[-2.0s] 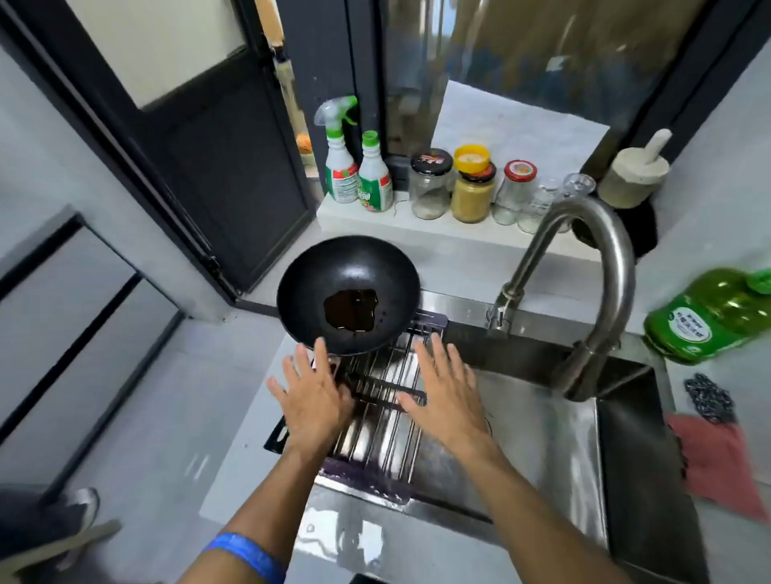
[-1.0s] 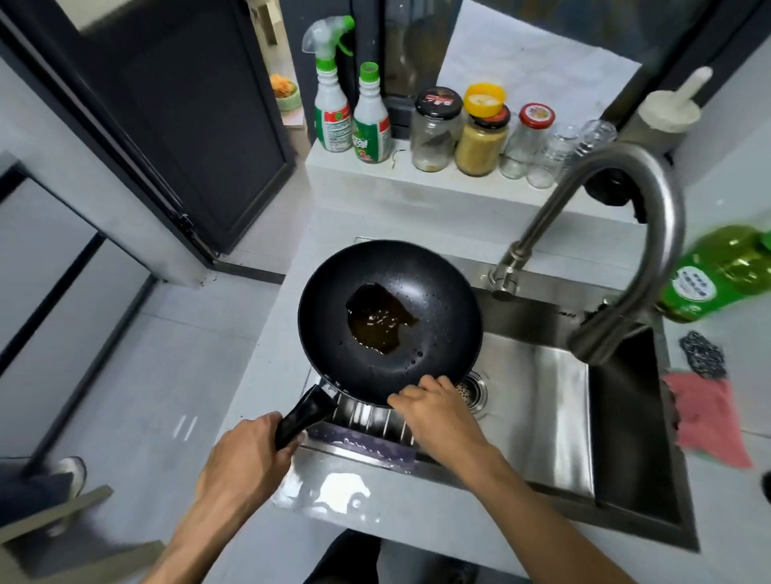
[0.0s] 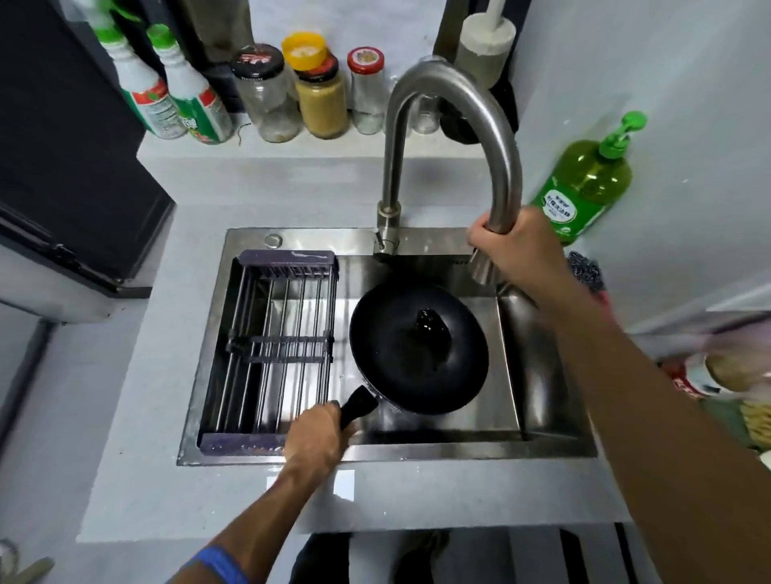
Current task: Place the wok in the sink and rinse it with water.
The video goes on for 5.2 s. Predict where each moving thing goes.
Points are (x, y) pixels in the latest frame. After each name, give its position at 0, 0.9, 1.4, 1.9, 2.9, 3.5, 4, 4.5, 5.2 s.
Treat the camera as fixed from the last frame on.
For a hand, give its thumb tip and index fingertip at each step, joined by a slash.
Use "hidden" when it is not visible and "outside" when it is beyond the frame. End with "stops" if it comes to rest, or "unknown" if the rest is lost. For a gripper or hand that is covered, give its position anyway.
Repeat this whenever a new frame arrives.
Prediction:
black wok: (418, 347) (409, 334) (413, 342) stops
pull-out faucet spray head: (487, 261) (486, 271) (472, 262) (489, 283) (428, 278) (459, 270) (482, 304) (453, 299) (434, 270)
left hand: (363, 417)/(339, 418) (362, 248)/(362, 256) (328, 447)/(334, 419) (331, 442)/(344, 413) (337, 437)/(341, 405) (336, 433)/(343, 400) (336, 438)/(343, 407) stops
right hand: (470, 231)/(473, 238) (472, 258)/(469, 263) (461, 256)/(464, 266) (475, 277)/(492, 298) (414, 270)/(416, 280) (450, 268)/(464, 285) (465, 293)/(485, 312) (440, 292)/(463, 314) (420, 263)/(424, 275)

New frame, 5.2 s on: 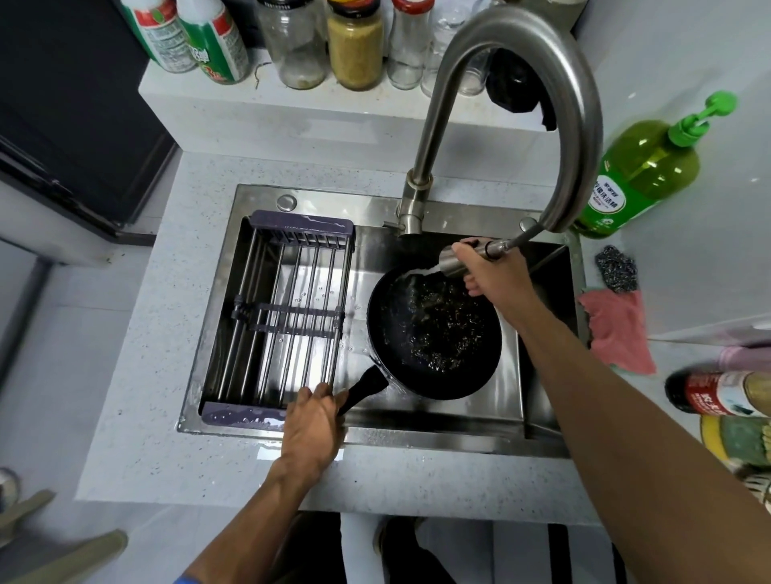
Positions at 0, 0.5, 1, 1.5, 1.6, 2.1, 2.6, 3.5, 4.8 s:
pull-out faucet spray head: (466, 256) (465, 265) (518, 299) (494, 317) (505, 319) (463, 317) (448, 275) (499, 264) (492, 330)
right hand: (452, 247)/(453, 260) (455, 253)/(456, 266) (496, 292)/(513, 310) (481, 310)/(496, 332) (489, 311)/(504, 332) (440, 305)/(448, 329) (437, 270)/(438, 277) (487, 263)/(490, 270) (471, 323)/(486, 338)

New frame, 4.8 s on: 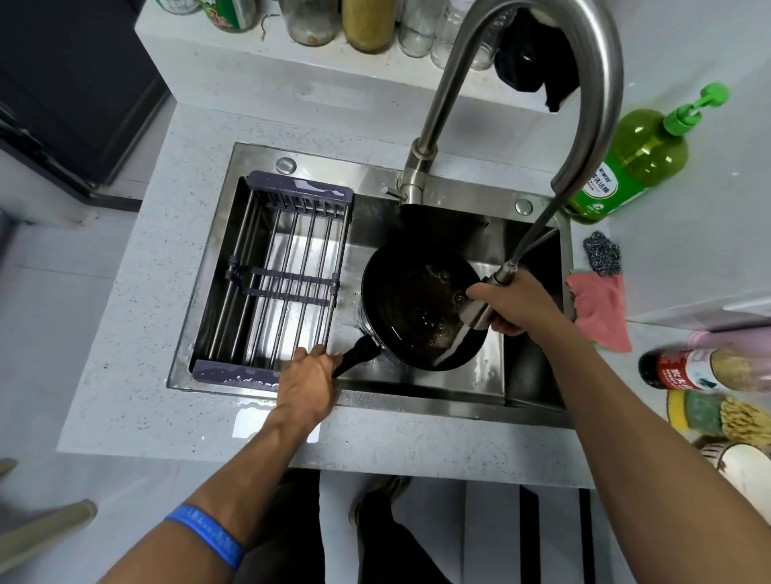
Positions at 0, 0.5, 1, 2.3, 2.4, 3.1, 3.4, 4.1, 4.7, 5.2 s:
black wok: (425, 306) (425, 304) (425, 303) (431, 302) (431, 302) (430, 303) (445, 309) (486, 337) (451, 300) (449, 300)
steel gooseneck faucet spout: (584, 18) (584, 18) (584, 18) (546, 15) (555, 12) stops
pull-out faucet spray head: (485, 302) (452, 272) (457, 264) (501, 224) (504, 221) (507, 225) (507, 225) (507, 225) (507, 225) (502, 246)
left hand: (335, 378)/(342, 359) (334, 376)/(343, 359) (337, 373)/(338, 365) (343, 378)/(335, 363) (342, 379)/(338, 362) (347, 375)/(337, 364) (363, 373)/(343, 371) (366, 402)/(351, 405) (377, 386)/(350, 387) (371, 376)/(343, 372)
right hand: (469, 291)/(482, 306) (440, 258)/(443, 275) (447, 249)/(449, 266) (482, 206)/(501, 226) (482, 206)/(498, 222) (455, 356)/(454, 356) (495, 343)/(491, 338) (545, 289)/(559, 296) (511, 239)/(547, 208) (490, 238)/(489, 237)

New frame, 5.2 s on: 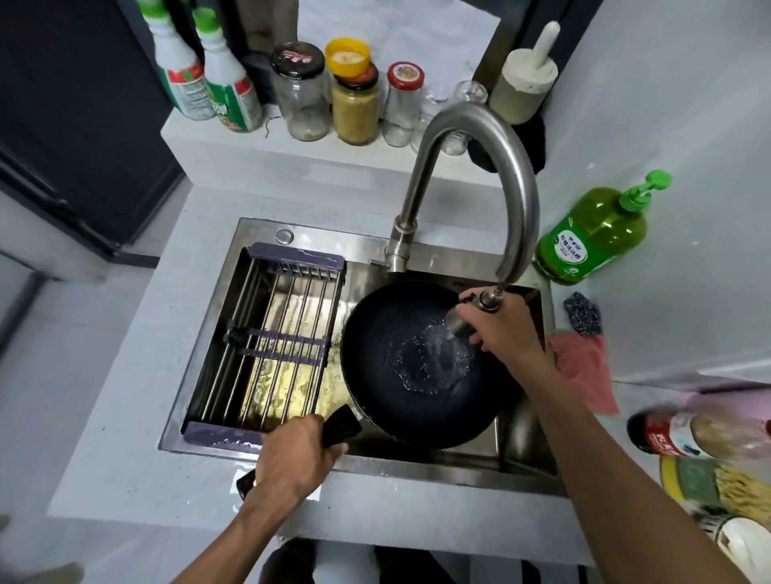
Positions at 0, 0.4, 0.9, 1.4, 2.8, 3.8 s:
black wok: (426, 364) (428, 367) (437, 371) (440, 384) (433, 367) (477, 379)
pull-out faucet spray head: (470, 315) (495, 316) (475, 343) (480, 320) (480, 298) (480, 298)
left hand: (350, 440)/(324, 436) (358, 443)/(328, 443) (362, 445)/(335, 440) (359, 454)/(334, 451) (345, 440)/(327, 434) (376, 452)/(352, 459)
right hand: (458, 309)/(457, 308) (476, 316)/(474, 312) (459, 338)/(463, 347) (466, 307)/(470, 315) (482, 416)/(485, 408) (528, 330)/(538, 333)

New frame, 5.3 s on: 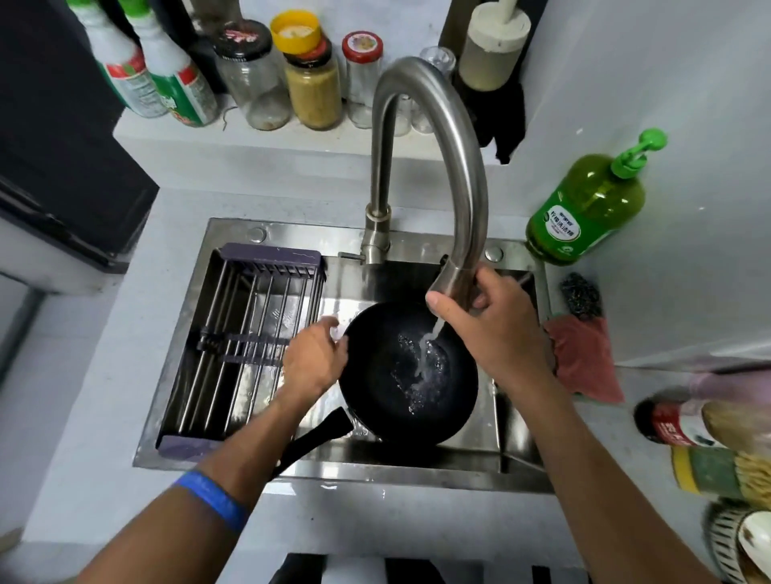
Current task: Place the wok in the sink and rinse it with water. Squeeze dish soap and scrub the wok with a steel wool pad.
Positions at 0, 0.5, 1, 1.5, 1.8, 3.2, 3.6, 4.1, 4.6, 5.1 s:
black wok: (408, 373) (408, 373) (410, 373) (404, 369) (429, 357) (583, 226) (570, 222) (524, 261) (421, 364) (418, 362)
steel gooseneck faucet spout: (436, 96) (443, 92) (332, 108) (286, 111) (286, 111) (286, 111) (286, 111) (286, 111) (286, 111) (458, 89)
pull-out faucet spray head: (453, 287) (450, 279) (300, 289) (271, 268) (271, 268) (271, 268) (271, 268) (271, 268) (271, 268) (481, 277)
left hand: (347, 326)/(334, 313) (346, 239)/(346, 235) (349, 431)/(344, 424) (368, 428)/(344, 417) (370, 438)/(361, 441) (450, 305)/(434, 276) (446, 308)/(431, 274) (418, 353)/(394, 326) (337, 446)/(322, 420) (351, 435)/(339, 412)
right hand: (428, 295)/(450, 296) (426, 296)/(447, 293) (283, 292)/(308, 270) (456, 417)/(456, 401) (513, 353)/(519, 346) (633, 129)/(628, 144) (631, 128)/(625, 140) (632, 131)/(639, 123) (261, 228)/(281, 196) (474, 230)/(470, 230)

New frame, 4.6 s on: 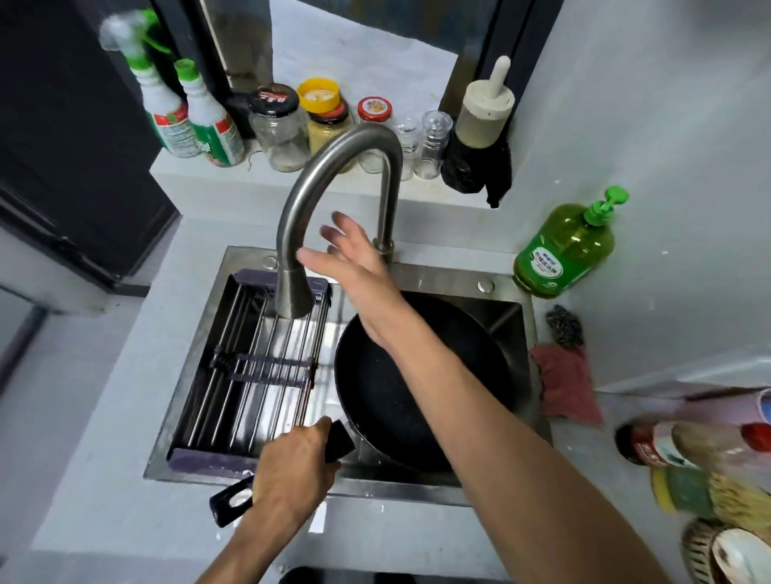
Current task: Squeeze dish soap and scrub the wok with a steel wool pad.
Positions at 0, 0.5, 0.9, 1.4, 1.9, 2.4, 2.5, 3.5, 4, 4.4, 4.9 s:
steel gooseneck faucet spout: (331, 154) (456, 156) (487, 182) stops
pull-out faucet spray head: (293, 293) (475, 304) (482, 302) stops
steel wool pad: (564, 326) (564, 326) (564, 326) (562, 321) (558, 319) (492, 358) (463, 395) (414, 361) (396, 367) (424, 381) (421, 367)
left hand: (344, 456)/(332, 432) (355, 450)/(344, 428) (363, 446)/(354, 426) (370, 288)/(367, 277) (360, 290)/(363, 292) (363, 271)/(361, 274) (355, 296)/(352, 285) (341, 434)/(337, 424) stops
right hand: (295, 260)/(310, 233) (469, 265)/(466, 265) (506, 315)/(499, 296) (544, 344)/(557, 334) (553, 335)/(563, 327) (490, 374)/(493, 370) (469, 404)/(471, 397) (394, 385)/(400, 367) (394, 386)/(398, 370) (399, 402)/(402, 385) (393, 380)/(403, 364)

